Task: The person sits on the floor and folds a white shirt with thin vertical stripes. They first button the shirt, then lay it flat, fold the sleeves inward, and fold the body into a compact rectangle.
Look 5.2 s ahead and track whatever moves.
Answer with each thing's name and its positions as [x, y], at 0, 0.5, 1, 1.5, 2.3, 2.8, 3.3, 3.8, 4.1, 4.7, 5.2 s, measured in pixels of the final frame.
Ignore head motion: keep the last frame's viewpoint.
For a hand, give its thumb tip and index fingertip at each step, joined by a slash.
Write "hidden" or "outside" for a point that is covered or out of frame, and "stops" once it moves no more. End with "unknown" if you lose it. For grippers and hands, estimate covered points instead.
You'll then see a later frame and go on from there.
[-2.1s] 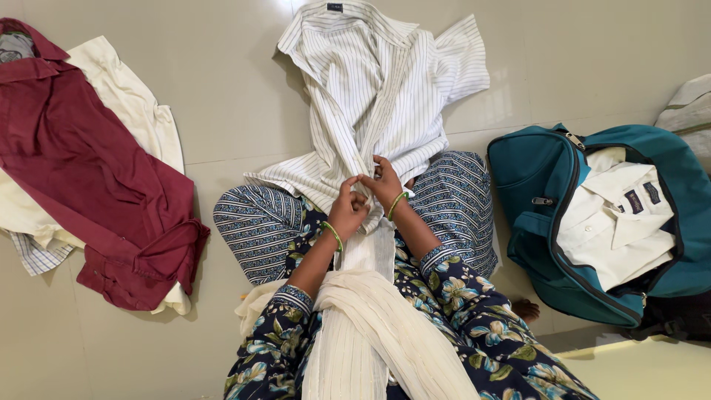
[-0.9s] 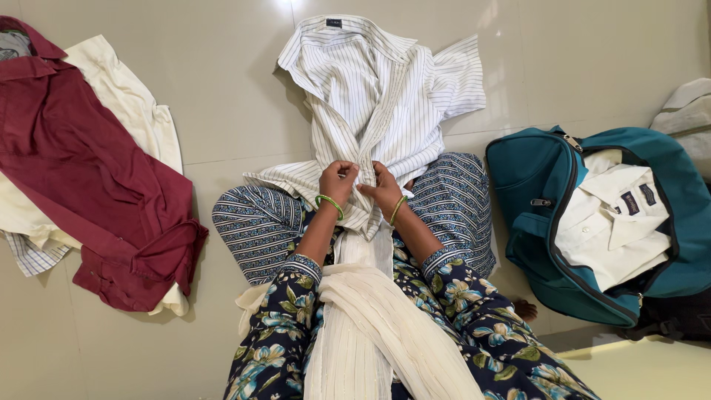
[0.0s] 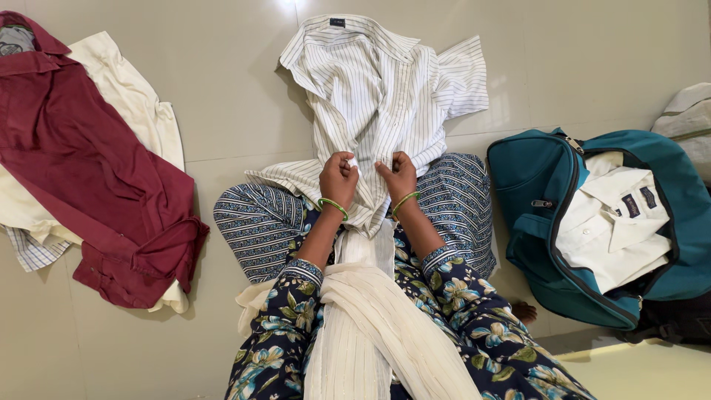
right hand: [377, 163]/[383, 160] [370, 164]/[376, 162] [369, 167]/[373, 163] stops

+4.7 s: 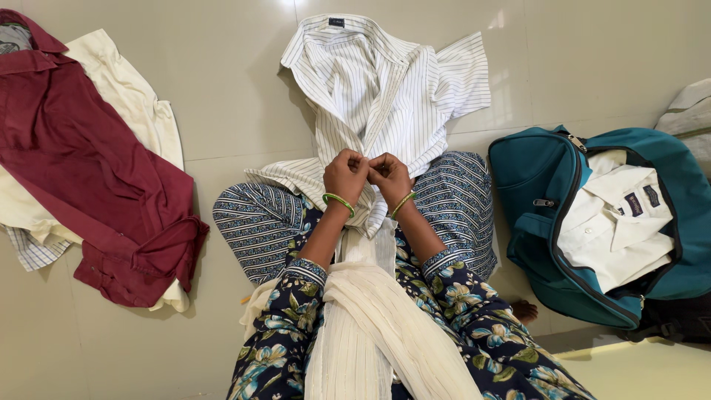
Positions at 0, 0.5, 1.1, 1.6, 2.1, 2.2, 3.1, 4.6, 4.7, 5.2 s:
white pinstriped short-sleeve shirt: [372, 123] [373, 124] [372, 125] [373, 125] [372, 125] [372, 125] [372, 125] [368, 143] stops
left hand: [365, 159]/[360, 160] [363, 159]/[352, 148] [361, 159]/[351, 149] [360, 158]/[355, 153] [361, 160]/[359, 154] [360, 161]/[359, 154] [359, 169]/[359, 158] [355, 161]/[351, 156] [357, 163]/[354, 159] [360, 168]/[355, 166]

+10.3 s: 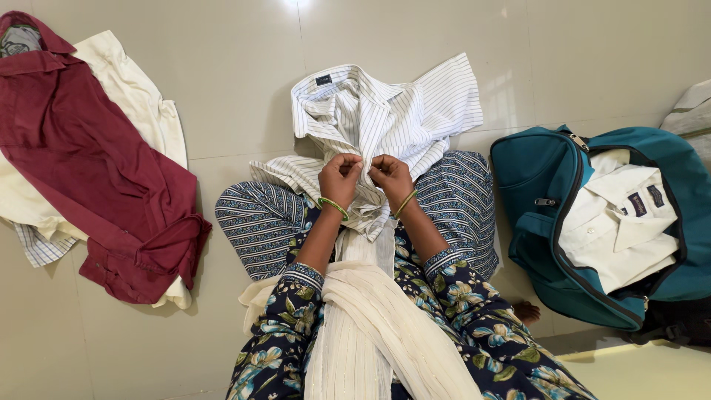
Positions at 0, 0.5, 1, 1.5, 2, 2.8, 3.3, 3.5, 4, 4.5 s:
left hand: [360, 164]/[359, 160] [367, 166]/[357, 167] [357, 166]/[348, 159] [357, 165]/[347, 157] [357, 165]/[346, 152] [357, 180]/[331, 149] [337, 164]/[330, 135] [340, 168]/[343, 145] [296, 160]/[291, 143] [357, 178]/[357, 165]
right hand: [370, 170]/[369, 167] [365, 174]/[366, 172] [362, 177]/[365, 173] [363, 167]/[364, 168] [365, 167]/[364, 165] [358, 183]/[359, 166] [357, 198]/[360, 172] [356, 199]/[362, 170] [361, 210]/[360, 180] [352, 209]/[351, 186]

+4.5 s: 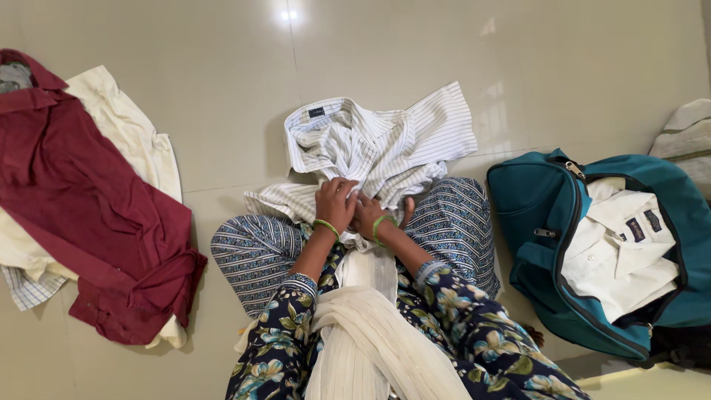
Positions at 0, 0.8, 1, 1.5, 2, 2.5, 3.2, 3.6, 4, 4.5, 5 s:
white pinstriped short-sleeve shirt: [358, 170] [344, 141] [339, 140] [333, 146] [341, 117] [330, 21] [293, 158] [290, 157] [292, 153] [290, 153] [298, 149]
left hand: [354, 193]/[354, 181] [326, 137]/[322, 127] [358, 127]/[357, 111] [393, 126]/[384, 124] [315, 13]/[307, 8] unknown
right hand: [350, 224]/[348, 201] [407, 153]/[414, 143] [403, 143]/[423, 132] [395, 146]/[397, 138] [391, 152]/[389, 130] [494, 21]/[496, 3] [440, 167]/[436, 160] [408, 185]/[412, 178] [402, 183]/[409, 159] [405, 172]/[411, 165] [429, 159]/[429, 146]

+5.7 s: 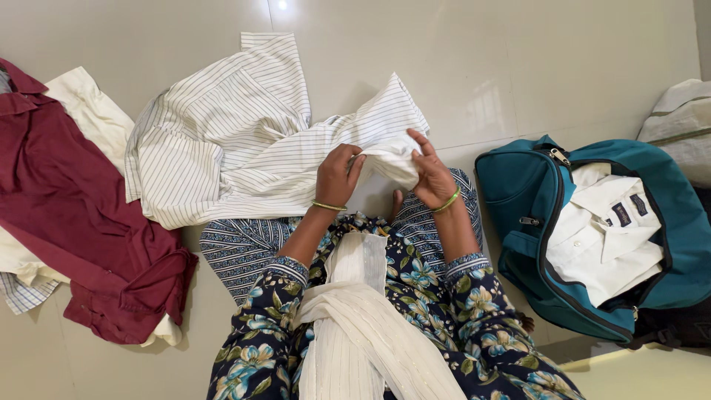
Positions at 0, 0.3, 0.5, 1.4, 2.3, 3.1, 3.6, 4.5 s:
white pinstriped short-sleeve shirt: [274, 151] [272, 153] [274, 153] [278, 163] [286, 148] [267, 18] [300, 107] [304, 121]
left hand: [363, 156]/[358, 154] [361, 155]/[356, 152] [363, 163]/[357, 159] [192, 230]/[196, 216] [249, 180]/[248, 149] [83, 21]/[94, 12] [205, 235]/[195, 206] [211, 209]/[196, 222]
right hand: [413, 155]/[410, 132] [418, 164]/[419, 140] [424, 159]/[427, 143] [484, 188]/[482, 172] [382, 156]/[378, 154] outside [520, 138]/[508, 133] [431, 183]/[438, 169]

